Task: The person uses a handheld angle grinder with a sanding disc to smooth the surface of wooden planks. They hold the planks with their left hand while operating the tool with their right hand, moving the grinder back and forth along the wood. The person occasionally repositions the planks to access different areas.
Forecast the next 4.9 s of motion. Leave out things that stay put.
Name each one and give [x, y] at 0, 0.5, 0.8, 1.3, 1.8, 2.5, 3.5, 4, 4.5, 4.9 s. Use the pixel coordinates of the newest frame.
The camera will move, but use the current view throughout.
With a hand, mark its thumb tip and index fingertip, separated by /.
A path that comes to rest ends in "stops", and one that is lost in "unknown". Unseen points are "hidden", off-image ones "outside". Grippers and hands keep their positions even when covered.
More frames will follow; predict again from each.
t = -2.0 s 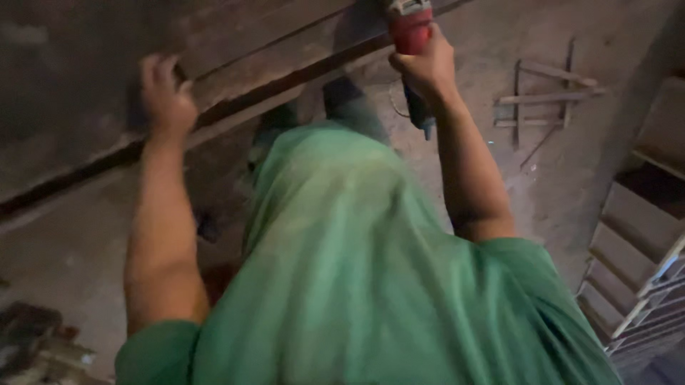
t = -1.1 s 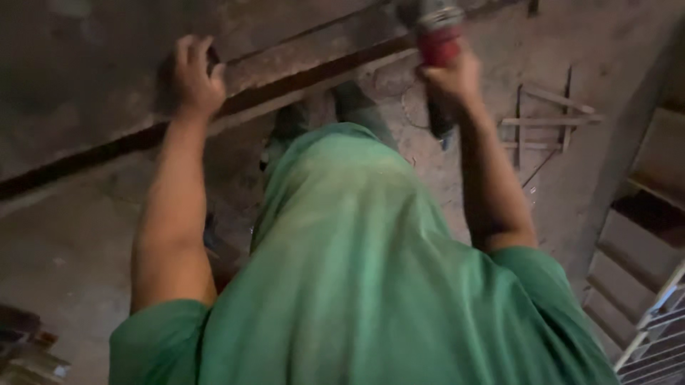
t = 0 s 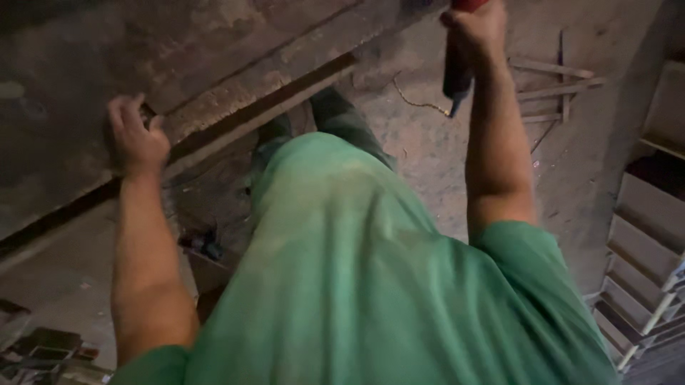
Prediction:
red angle grinder: [467, 13] [408, 57] [304, 98] [228, 115] [290, 93] [435, 35] [339, 85] [248, 103] [255, 98] [323, 71]
narrow brown wooden plank: [294, 28] [299, 19] [307, 21] [265, 40] [225, 59] [290, 35] [235, 37] [229, 43] [223, 50] [218, 55]
left hand: [158, 119]/[142, 97] [185, 99]/[168, 87] [180, 96]/[179, 90] unknown
right hand: [450, 21]/[466, 3] [388, 74]/[400, 50] [298, 123]/[308, 87] [228, 144]/[238, 104] [284, 119]/[294, 82] [414, 54]/[429, 33] [323, 111]/[336, 82] [249, 130]/[251, 89] [258, 124]/[266, 91] [313, 94]/[326, 60]

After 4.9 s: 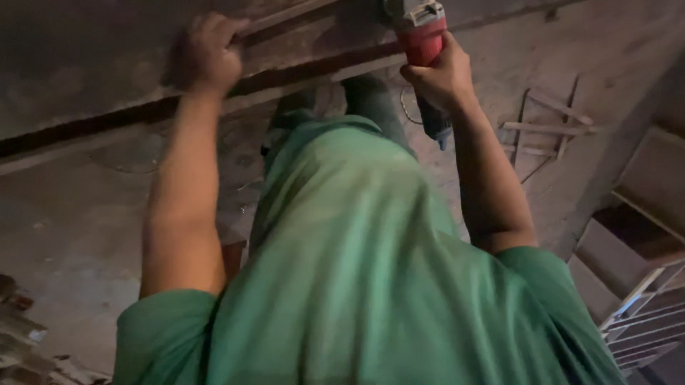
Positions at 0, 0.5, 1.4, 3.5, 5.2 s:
red angle grinder: [424, 47] [489, 28] [558, 69] [541, 43] outside
narrow brown wooden plank: [305, 9] [331, 3] outside hidden hidden
left hand: [222, 41]/[242, 24] [183, 68]/[200, 50] outside unknown
right hand: [408, 68]/[427, 37] [472, 49]/[492, 25] [548, 56]/[540, 59] [527, 28]/[520, 30] outside

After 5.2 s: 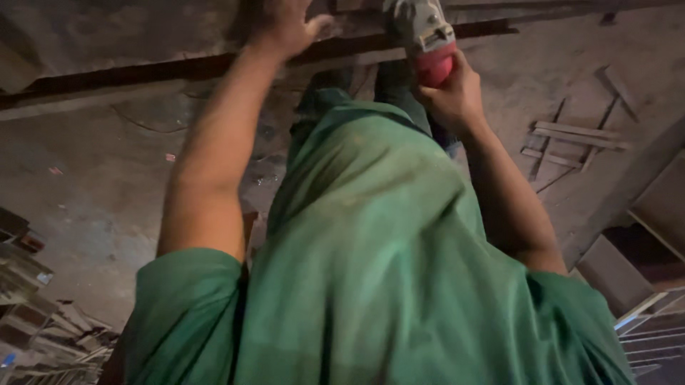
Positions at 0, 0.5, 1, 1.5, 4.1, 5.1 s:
red angle grinder: [433, 64] [399, 46] [452, 57] [502, 72] [411, 50] [602, 70]
long brown wooden plank: hidden hidden hidden [410, 12] hidden [453, 16]
right hand: [416, 86]/[438, 57] [387, 71]/[410, 38] [432, 78]/[459, 49] [483, 85]/[509, 68] [400, 76]/[425, 43] [581, 78]/[606, 61]

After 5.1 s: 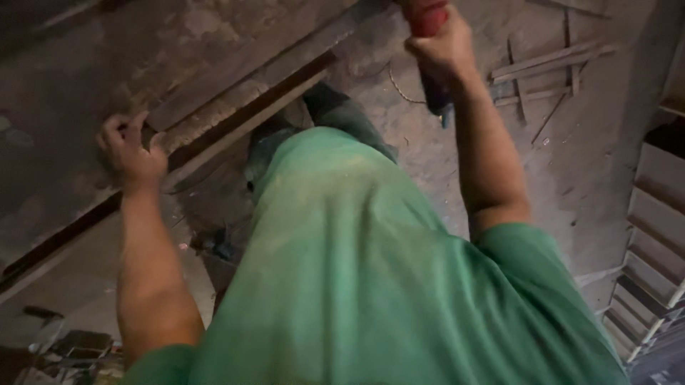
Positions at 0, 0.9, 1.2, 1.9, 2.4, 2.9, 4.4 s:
red angle grinder: [429, 24] [349, 52] [462, 15] [297, 97] [219, 124] [220, 118] outside
long brown wooden plank: [289, 34] [276, 24] [289, 26] [210, 48] hidden hidden [251, 26]
left hand: [156, 140]/[145, 122] [162, 127]/[140, 107] [167, 130]/[144, 109] [143, 115]/[138, 101] unknown
right hand: [411, 42]/[431, 12] [354, 81]/[367, 44] [441, 28]/[462, 11] [291, 126]/[303, 92] [226, 152]/[223, 111] [223, 145]/[229, 107] outside

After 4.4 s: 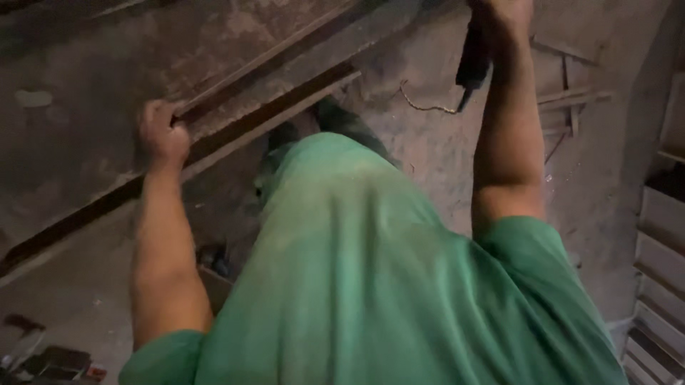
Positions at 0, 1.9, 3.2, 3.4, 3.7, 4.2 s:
red angle grinder: [484, 27] [261, 91] [460, 26] [439, 84] [461, 124] [463, 118]
long brown wooden plank: [294, 40] hidden [277, 15] outside outside hidden
right hand: outside [259, 118]/[267, 80] [440, 29]/[450, 25] [425, 75]/[416, 78] [447, 121]/[445, 109] [446, 122]/[438, 109]

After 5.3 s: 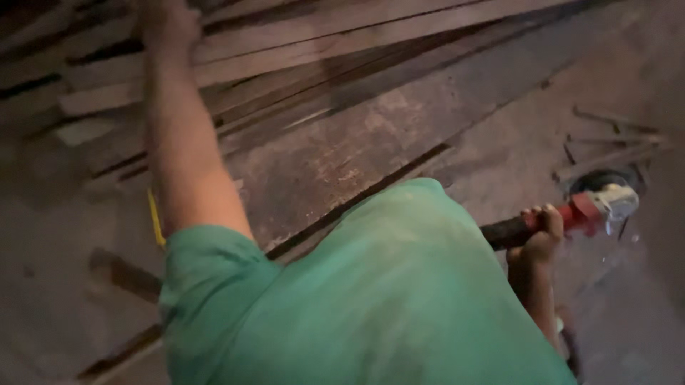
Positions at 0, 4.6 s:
red angle grinder: [564, 216] [509, 159]
left hand: [176, 4]/outside [289, 154]/[281, 135]
right hand: [549, 203]/[544, 208] [493, 163]/[491, 167]

